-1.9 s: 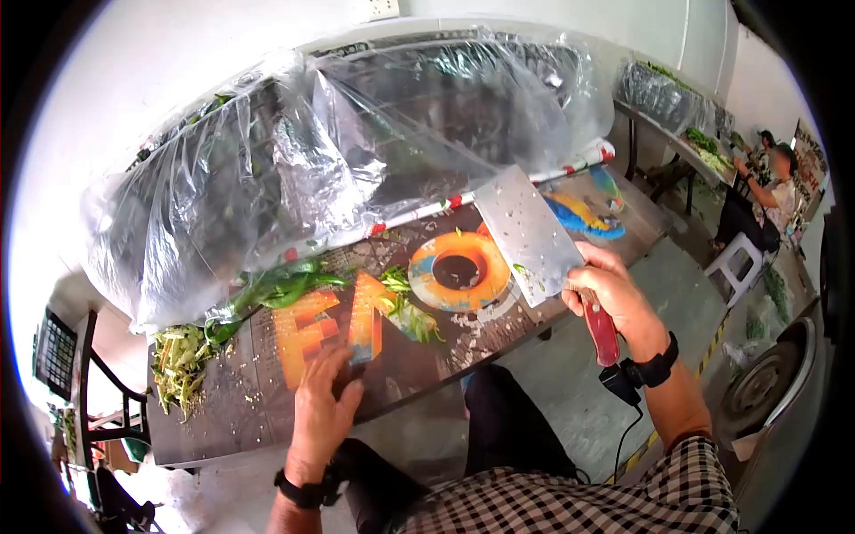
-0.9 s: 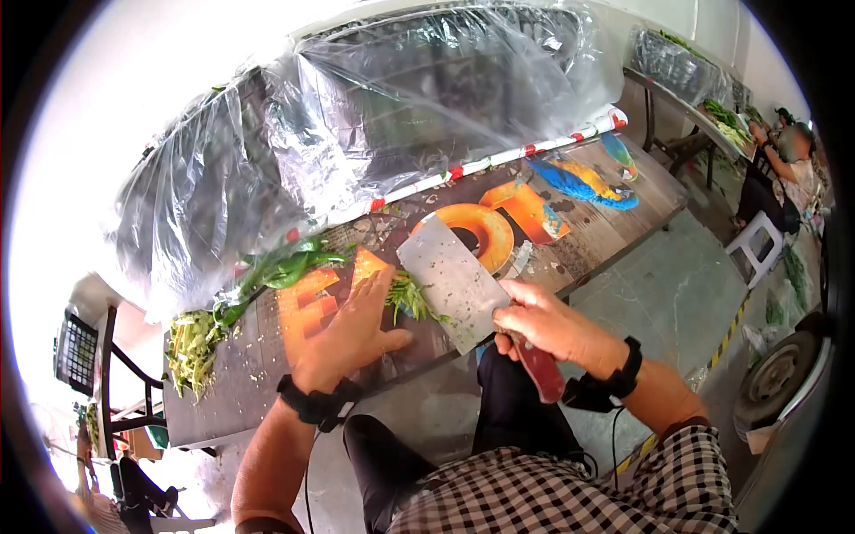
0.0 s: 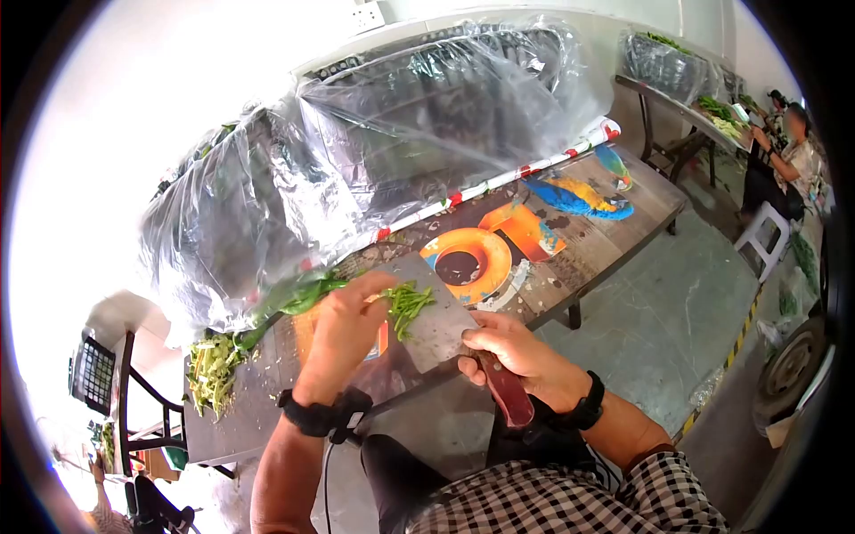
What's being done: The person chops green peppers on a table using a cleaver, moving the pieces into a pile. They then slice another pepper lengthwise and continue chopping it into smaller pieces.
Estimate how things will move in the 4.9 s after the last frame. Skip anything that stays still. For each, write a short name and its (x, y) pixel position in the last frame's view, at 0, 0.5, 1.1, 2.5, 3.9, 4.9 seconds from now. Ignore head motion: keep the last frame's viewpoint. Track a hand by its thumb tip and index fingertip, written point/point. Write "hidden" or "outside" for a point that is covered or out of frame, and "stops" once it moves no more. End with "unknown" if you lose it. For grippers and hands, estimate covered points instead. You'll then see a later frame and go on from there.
cleaver with red handle: (446, 331) (537, 251) (372, 2) (457, 266) (462, 268) (441, 285)
bunch of chopped pepper strips: (406, 304) (482, 212) (332, 43) hidden hidden hidden
long curved green pepper: hidden hidden hidden (261, 313) (320, 368) (327, 371)
left hand: (379, 305)/(387, 284) (316, 386)/(321, 375) (314, 392)/(312, 385) (252, 331)/(250, 303) (318, 373)/(326, 360) (350, 382)/(347, 355)
right hand: (464, 337)/(444, 335) (583, 256)/(568, 248) (374, 2)/(381, 8) (486, 286)/(469, 271) (488, 290)/(473, 271) (476, 305)/(457, 279)

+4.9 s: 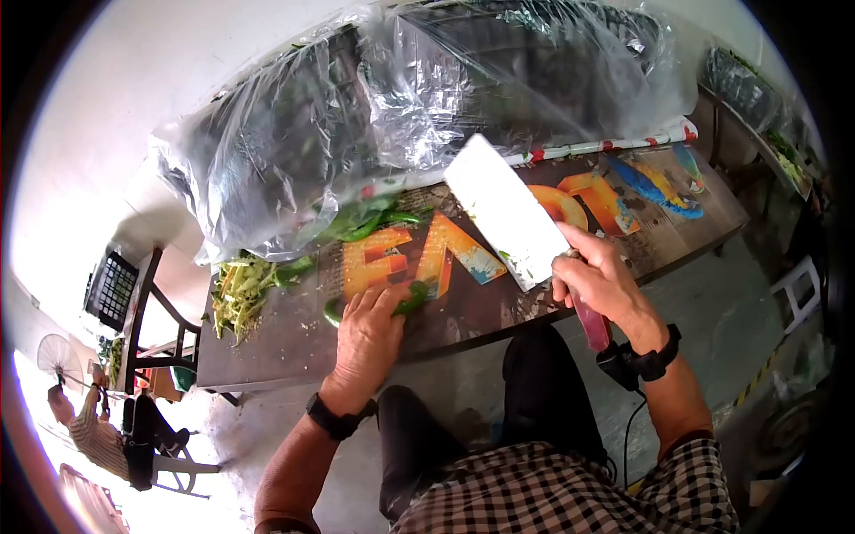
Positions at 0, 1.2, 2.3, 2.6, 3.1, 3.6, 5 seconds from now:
cleaver with red handle: (524, 234) (418, 281) (417, 228) (493, 274) (393, 280) (495, 248) (488, 246)
long curved green pepper: (377, 306) (374, 349) (338, 348) (353, 339) (301, 341) (323, 299) (273, 250)
small pepper stem end: hidden hidden (411, 289) (411, 289) (329, 302) hidden hidden
left hand: (399, 322)/(403, 292) (406, 340)/(405, 319) (344, 345)/(342, 315) (379, 326)/(366, 302) (331, 321)/(318, 308) (357, 292)/(357, 273) (283, 258)/(282, 254)
right hand: (559, 262)/(540, 231) (466, 301)/(444, 268) (452, 248)/(437, 227) (533, 292)/(511, 279) (420, 290)/(406, 286) (527, 269)/(507, 253) (523, 273)/(505, 249)

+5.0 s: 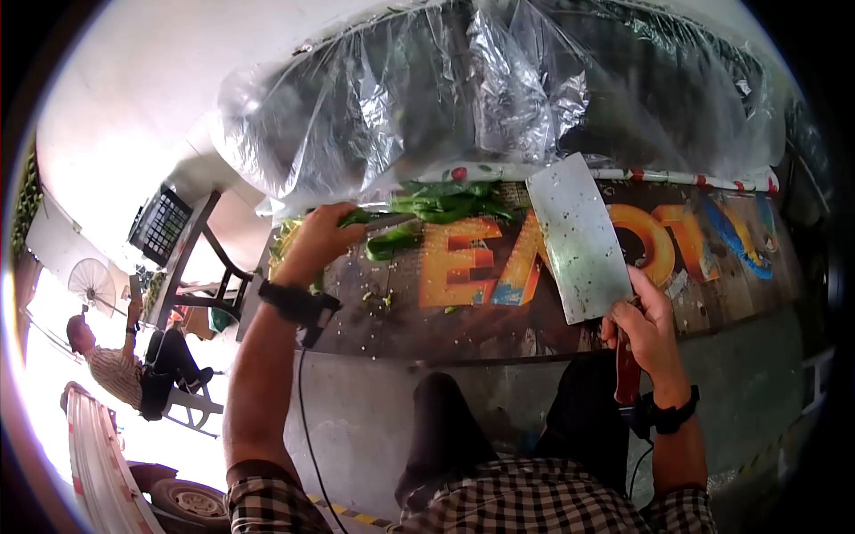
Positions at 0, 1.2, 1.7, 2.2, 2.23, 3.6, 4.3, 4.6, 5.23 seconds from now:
long curved green pepper: (350, 218) (477, 333) hidden hidden hidden (333, 248) (298, 256) (398, 312) (291, 276)
short green pepper piece: (393, 240) (393, 240) (393, 240) (393, 240) (393, 240) (354, 216) stops
left hand: (360, 229)/(358, 223) (483, 339)/(493, 330) (364, 256)/(368, 239) (385, 275)/(405, 268) (387, 286)/(406, 279) (311, 277)/(327, 263) (279, 283)/(289, 278) (349, 348)/(367, 345) (273, 307)/(282, 305)

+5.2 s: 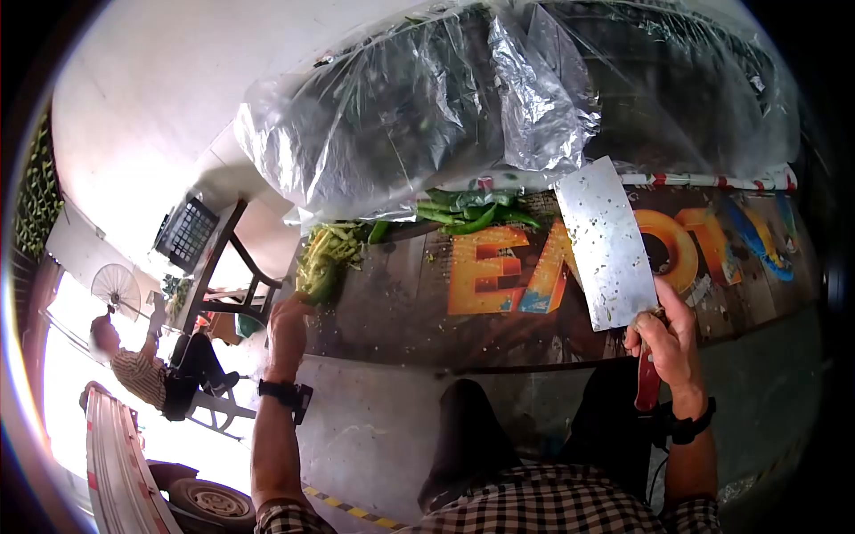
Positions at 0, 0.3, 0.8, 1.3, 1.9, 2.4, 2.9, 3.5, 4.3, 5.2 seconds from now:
cleaver with red handle: (613, 267) (614, 267) (613, 267) (614, 268) (615, 267) (613, 269) (615, 270) (615, 274) (572, 348) (562, 352)
long curved green pepper: (319, 284) (318, 287) (316, 294) (330, 275) (355, 266) (356, 301) (419, 294) (462, 293) (477, 312) (474, 313)
left hand: (301, 314)/(311, 313) (301, 317)/(309, 314) (292, 326)/(301, 324) (319, 302)/(328, 300) (346, 296)/(356, 290) (347, 332)/(358, 322) (406, 312)/(423, 298) (456, 305)/(464, 280) (458, 324)/(471, 303) (455, 326)/(470, 304)
right hand: (644, 314)/(631, 276) (644, 314)/(633, 274) (644, 314)/(632, 274) (643, 314)/(631, 276) (644, 314)/(636, 270) (643, 314)/(633, 271) (641, 315)/(635, 271) (642, 314)/(631, 277) (591, 377)/(573, 364) (579, 382)/(563, 370)

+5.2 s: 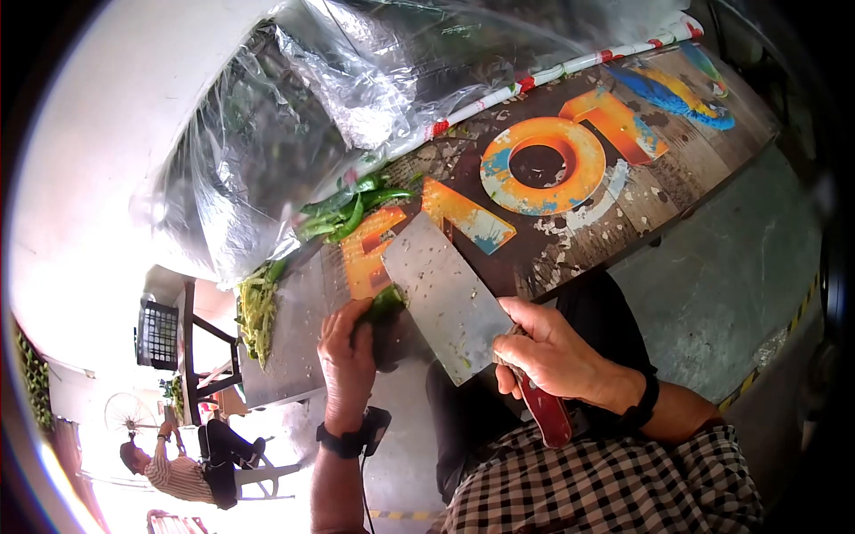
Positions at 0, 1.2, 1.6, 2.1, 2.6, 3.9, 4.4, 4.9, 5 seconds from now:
cleaver with red handle: (466, 318) (447, 329) (432, 336) (416, 345) (410, 346) (392, 366) (393, 376) (389, 376) (408, 365)
long curved green pepper: (375, 310) (374, 310) (373, 313) (359, 317) (357, 314) (354, 319) (354, 317) (299, 302) (299, 298)
left hand: (363, 329)/(366, 304) (357, 324)/(366, 302) (353, 325)/(367, 306) (344, 360)/(325, 330) (341, 366)/(338, 351) (334, 352)/(332, 340) (330, 350)/(330, 338) (286, 333)/(286, 323) (284, 329)/(283, 319)
right hand: (497, 343)/(479, 335) (476, 346)/(458, 339) (454, 352)/(444, 335) (433, 355)/(422, 352) (428, 361)/(417, 353) (411, 384)/(403, 363) (414, 391)/(407, 369) (415, 389)/(402, 370) (439, 379)/(425, 361)

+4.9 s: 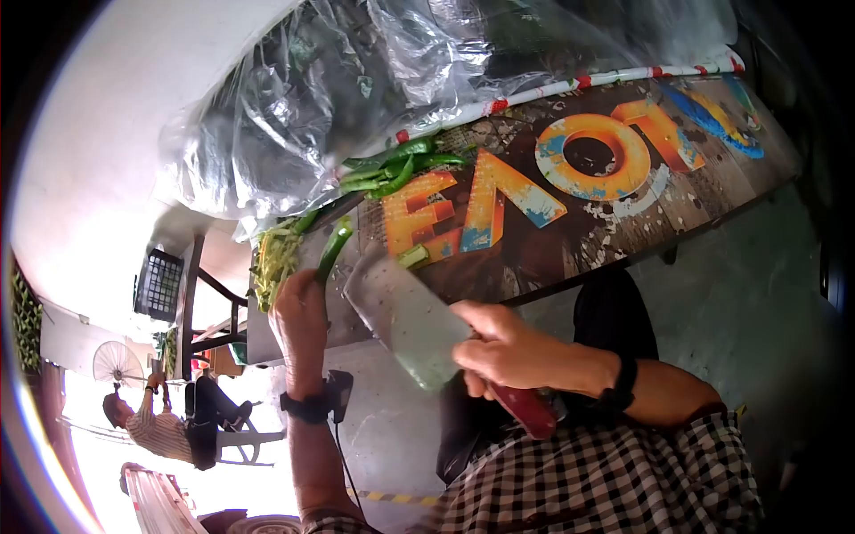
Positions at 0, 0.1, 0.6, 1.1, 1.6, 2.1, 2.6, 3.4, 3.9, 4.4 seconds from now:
cleaver with red handle: (427, 335) (453, 323) (515, 271) (540, 239) (518, 276) (530, 275) (532, 282) (528, 269) (528, 280) (508, 275)
split pepper half with pale interior: (405, 262) (405, 262) (384, 273) (406, 278) (413, 287) stops
left hand: (312, 284)/(313, 274) (311, 280)/(311, 269) (381, 297)/(379, 288) (397, 284)/(394, 278) stops
right hand: (455, 350)/(439, 332) (487, 340)/(469, 322) (567, 304)/(541, 278) (615, 284)/(586, 234) (585, 324)/(562, 271) (591, 327)/(570, 277) (595, 330)/(572, 283) (583, 290)/(558, 253) (583, 317)/(562, 272) (577, 326)/(552, 277)

